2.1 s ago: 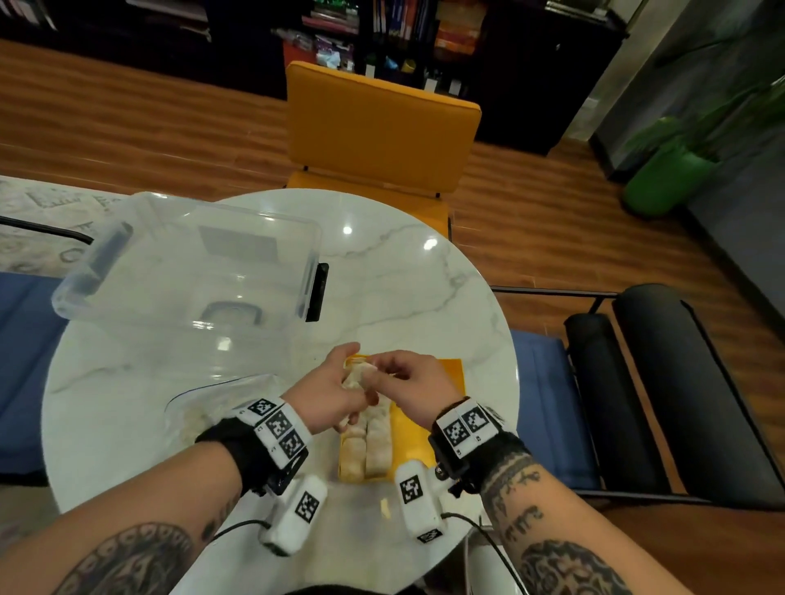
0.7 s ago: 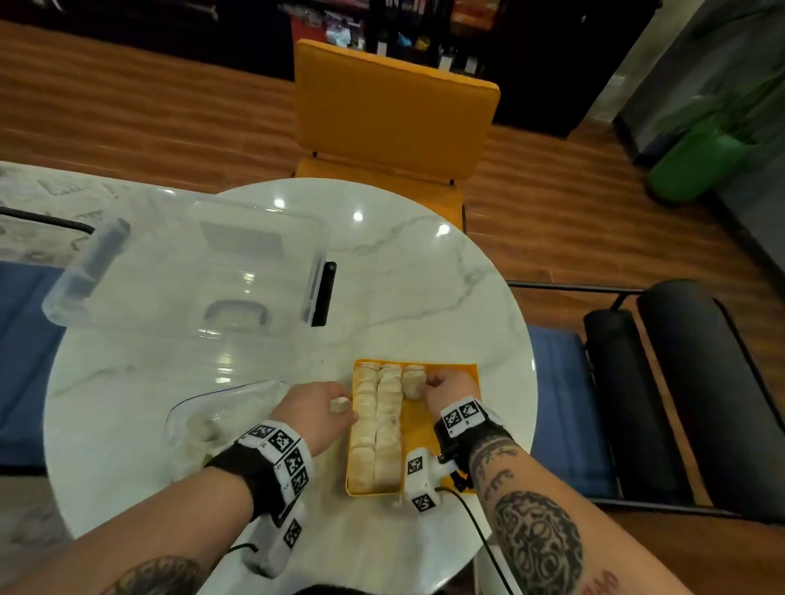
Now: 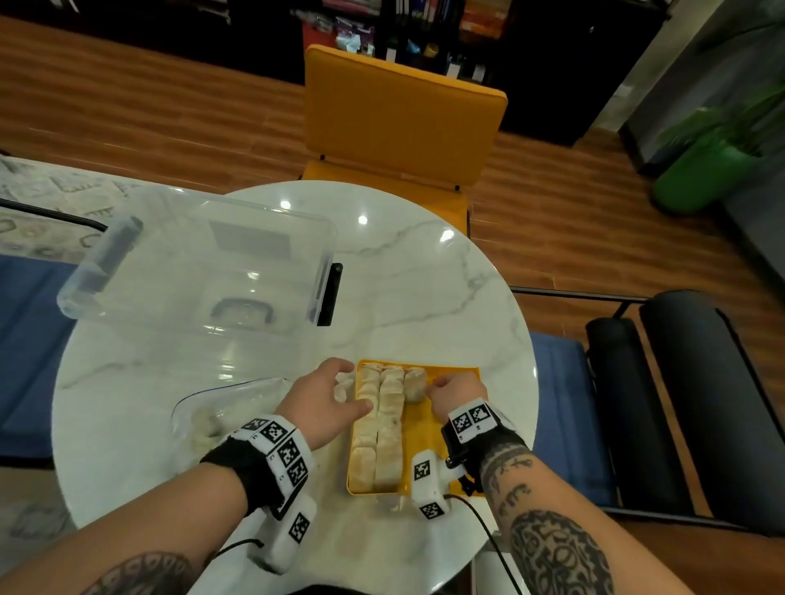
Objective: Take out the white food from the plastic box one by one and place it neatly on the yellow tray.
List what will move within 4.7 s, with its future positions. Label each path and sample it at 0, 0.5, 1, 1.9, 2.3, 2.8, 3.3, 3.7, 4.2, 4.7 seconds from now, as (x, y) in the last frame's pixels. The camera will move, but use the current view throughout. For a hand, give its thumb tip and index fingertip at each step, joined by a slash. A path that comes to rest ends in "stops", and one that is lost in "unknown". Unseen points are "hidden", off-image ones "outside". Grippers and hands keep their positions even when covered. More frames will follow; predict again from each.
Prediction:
white food piece: (345, 382) (381, 389) (407, 382) (414, 397) stops
white food piece: hidden hidden hidden hidden hidden hidden (399, 394) (398, 366) (423, 402) (413, 405)
left hand: (372, 400)/(353, 365) (400, 408)/(394, 392) (381, 391)/(379, 397) (358, 418)/(349, 400) (359, 415)/(349, 403) (348, 336)/(362, 361) (390, 404)/(389, 395) (393, 380)/(383, 380) (363, 415)/(352, 386) (358, 423)/(357, 391)
right hand: (431, 386)/(431, 383) (390, 372)/(391, 385) (415, 371)/(414, 368) (419, 389)/(424, 390) (418, 389)/(427, 387) (355, 399)/(354, 396) (406, 372)/(408, 375) (390, 382)/(408, 381) (434, 414)/(439, 418) (420, 407)/(424, 404)

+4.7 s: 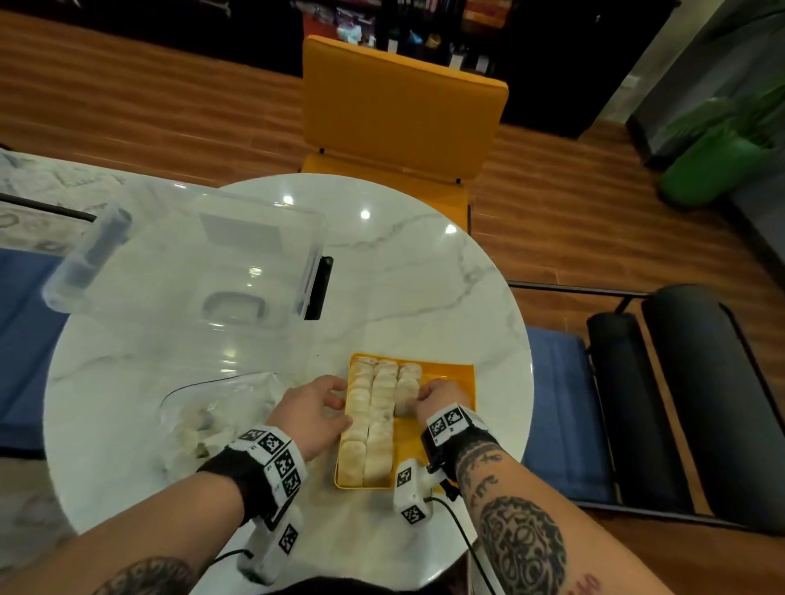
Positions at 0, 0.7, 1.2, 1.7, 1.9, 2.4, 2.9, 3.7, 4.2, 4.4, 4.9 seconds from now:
white food piece: hidden hidden hidden (252, 433) (248, 421) (297, 405) (364, 400) (380, 371) (382, 375) (394, 376) (409, 364)
white food piece: hidden hidden hidden hidden hidden hidden hidden hidden hidden (364, 385) (370, 365)
left hand: (348, 418)/(348, 386) (267, 398)/(275, 396) (239, 462)/(238, 430) (255, 398)/(247, 420) (249, 393)/(247, 412) (301, 382)/(316, 395) (386, 365)/(396, 369) (379, 348)/(387, 357) (372, 345)/(369, 358) (382, 347)/(391, 351) (403, 376)/(392, 376)
right hand: (412, 402)/(416, 400) (377, 466)/(388, 475) (378, 464)/(389, 486) (377, 465)/(391, 486) (377, 464)/(391, 486) (363, 434)/(374, 442) (370, 384)/(381, 383) (393, 360)/(394, 363) (402, 370)/(401, 376) (408, 366)/(407, 375) (408, 371)/(408, 364)

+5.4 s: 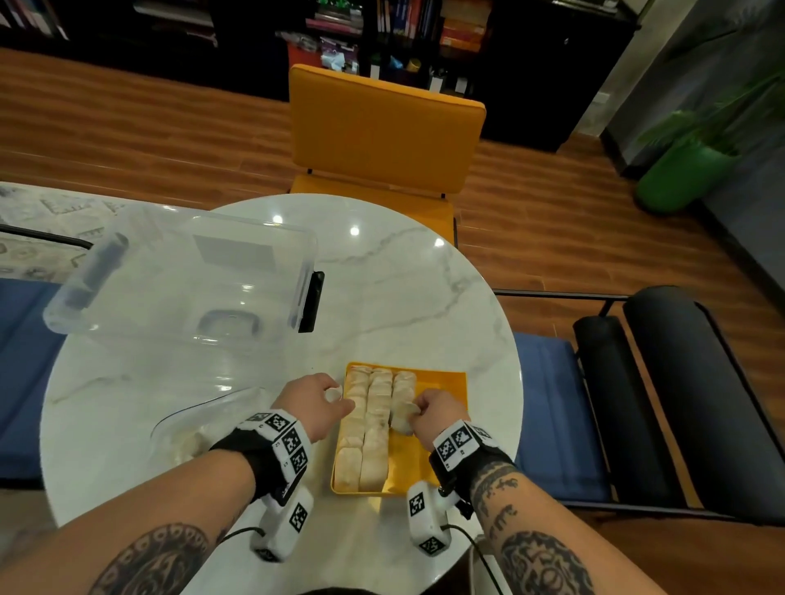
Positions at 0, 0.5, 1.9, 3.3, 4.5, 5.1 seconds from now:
white food piece: (332, 394) (332, 400) (383, 389) (405, 395) (408, 400) (404, 457)
left hand: (353, 397)/(339, 388) (349, 405)/(336, 389) (370, 387)/(359, 405) (349, 412)/(336, 385) (368, 386)/(367, 404) (345, 427)/(337, 410)
right hand: (413, 413)/(412, 410) (411, 412)/(412, 405) (399, 372)/(396, 375) (410, 398)/(412, 391) (415, 383)/(412, 383) (405, 444)/(406, 439)

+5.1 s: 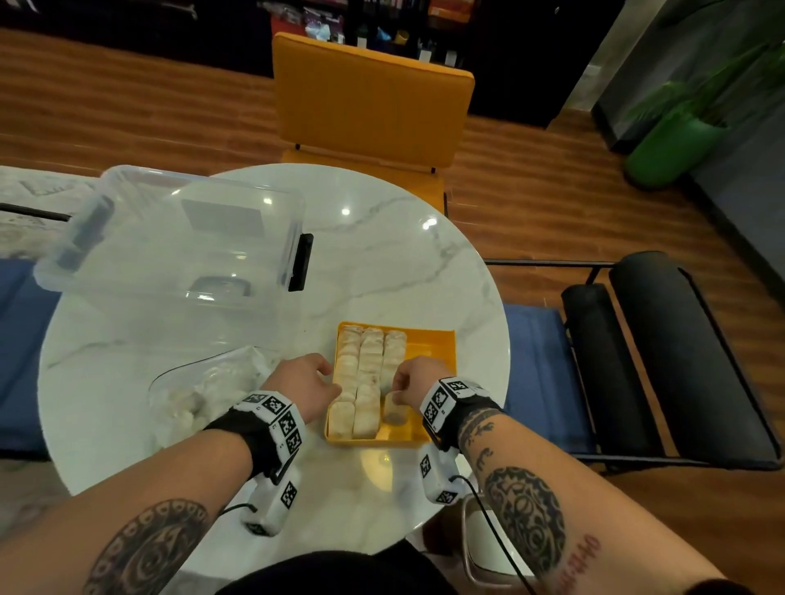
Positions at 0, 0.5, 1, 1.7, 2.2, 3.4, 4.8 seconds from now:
white food piece: (395, 409) (391, 392) (388, 396) (384, 404) (384, 404) hidden hidden
white food piece: hidden hidden (330, 363) (356, 330) (367, 350) (389, 400) (387, 410)
left hand: (337, 382)/(329, 368) (339, 384)/(328, 372) (326, 303)/(334, 318) (367, 333)/(361, 321) (366, 351)/(365, 364) (339, 402)/(332, 367) (294, 413)/(295, 379)
right hand: (396, 398)/(397, 393) (392, 381)/(395, 374) (338, 363)/(349, 368) (377, 304)/(381, 328) (375, 328)/(379, 328) (391, 379)/(404, 361) (376, 432)/(384, 444)

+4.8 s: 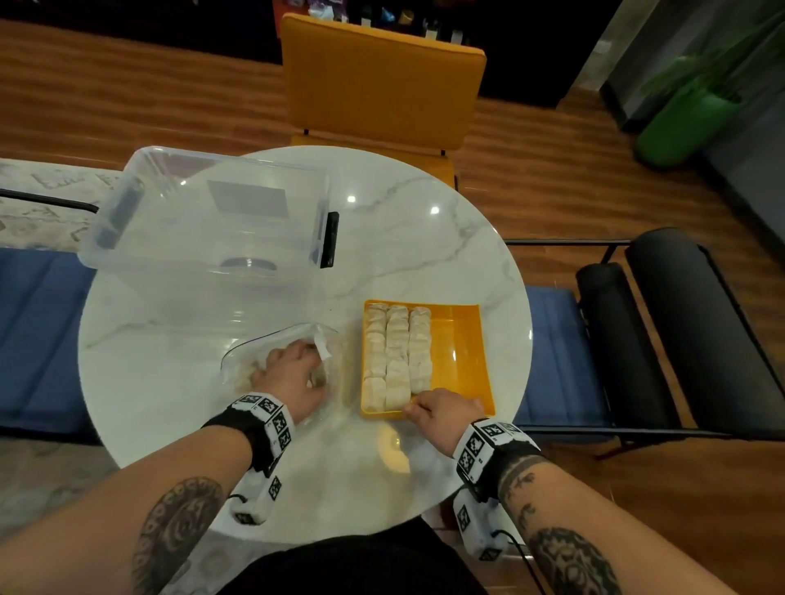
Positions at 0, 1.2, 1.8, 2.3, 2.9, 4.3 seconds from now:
white food piece: hidden (355, 331) (407, 290) (415, 297) (423, 388) (425, 391)
white food piece: hidden hidden (373, 332) (377, 297) hidden (398, 328)
left hand: (326, 388)/(324, 355) (360, 313)/(372, 312) (393, 318)/(408, 304) (409, 295)/(404, 298) (369, 347)/(362, 330) (394, 305)/(405, 310)
right hand: (407, 404)/(414, 416) (401, 358)/(407, 373) (421, 279)/(424, 286) (419, 282)/(420, 260) (427, 385)/(428, 378) (404, 320)/(412, 326)

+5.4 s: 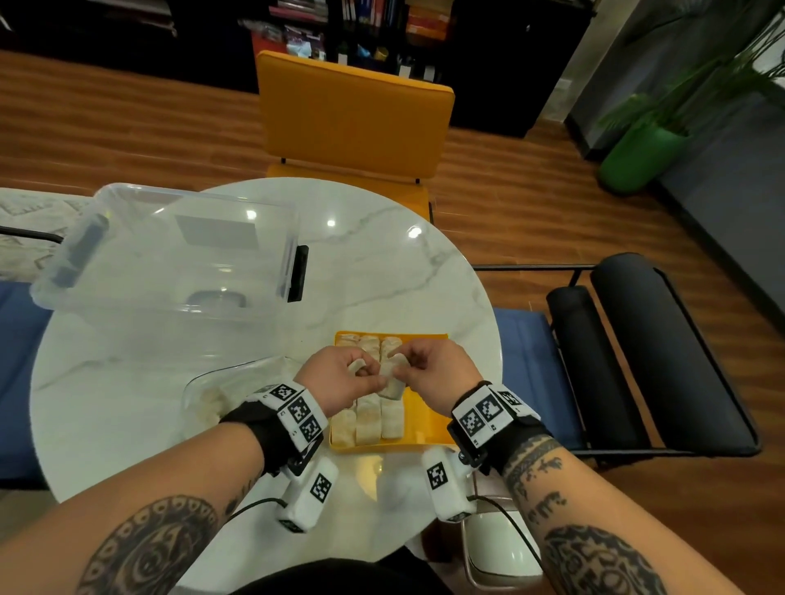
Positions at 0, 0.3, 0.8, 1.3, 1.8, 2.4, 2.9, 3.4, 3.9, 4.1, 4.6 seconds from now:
white food piece: (392, 377) (396, 425) (394, 428) (394, 432) (394, 432) (394, 432) (394, 432) (394, 432) hidden hidden hidden
white food piece: (357, 366) (326, 370) (327, 376) (363, 359) (389, 357) (419, 364) (412, 353) stops
left hand: (386, 378)/(379, 374) (346, 379)/(333, 366) (340, 391)/(328, 369) (381, 372)/(349, 310) (379, 366)/(381, 331) (343, 380)/(329, 345) (334, 384)/(331, 343) (339, 378)/(330, 341) (217, 392)/(173, 390) (225, 439)/(176, 433) (218, 409)/(187, 369)
right hand: (393, 365)/(391, 360) (397, 412)/(392, 412) (395, 422)/(392, 417) (366, 364)/(373, 362) (396, 347)/(395, 339) (423, 357)/(423, 355) (414, 343)/(419, 339) (415, 345)/(420, 334) (354, 452)/(364, 449) (358, 454)/(363, 455) (359, 449)/(363, 449)

